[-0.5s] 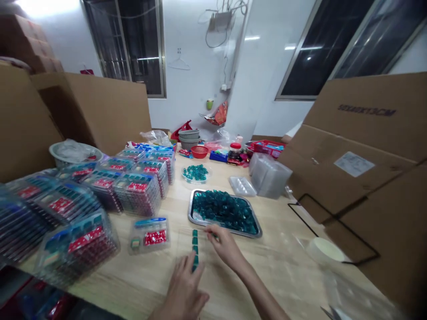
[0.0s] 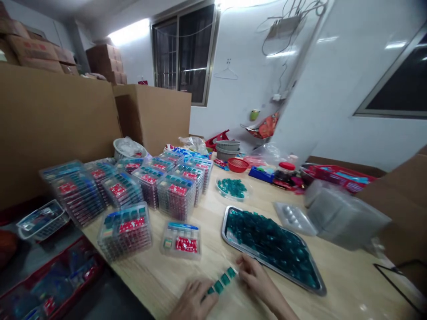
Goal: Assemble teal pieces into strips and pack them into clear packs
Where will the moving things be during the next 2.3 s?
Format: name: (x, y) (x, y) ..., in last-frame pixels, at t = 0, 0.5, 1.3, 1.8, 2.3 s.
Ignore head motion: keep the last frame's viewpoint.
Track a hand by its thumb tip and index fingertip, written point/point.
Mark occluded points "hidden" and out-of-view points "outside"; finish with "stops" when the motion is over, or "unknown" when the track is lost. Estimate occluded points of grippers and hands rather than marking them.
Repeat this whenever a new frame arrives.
clear strip tray of teal pieces: (222, 281) (191, 239) (186, 232) (149, 219) (127, 211)
clear pack with red dice and blue pen: (181, 240) (181, 240) (186, 241) (149, 227) (128, 218)
left hand: (212, 307)/(217, 296) (178, 236)/(175, 222) (172, 239)/(167, 224) (130, 236)/(125, 215) (107, 218)/(93, 210)
right hand: (241, 271)/(237, 265) (212, 238)/(211, 238) (199, 239)/(201, 235) (170, 222)/(174, 217) (151, 207)/(155, 207)

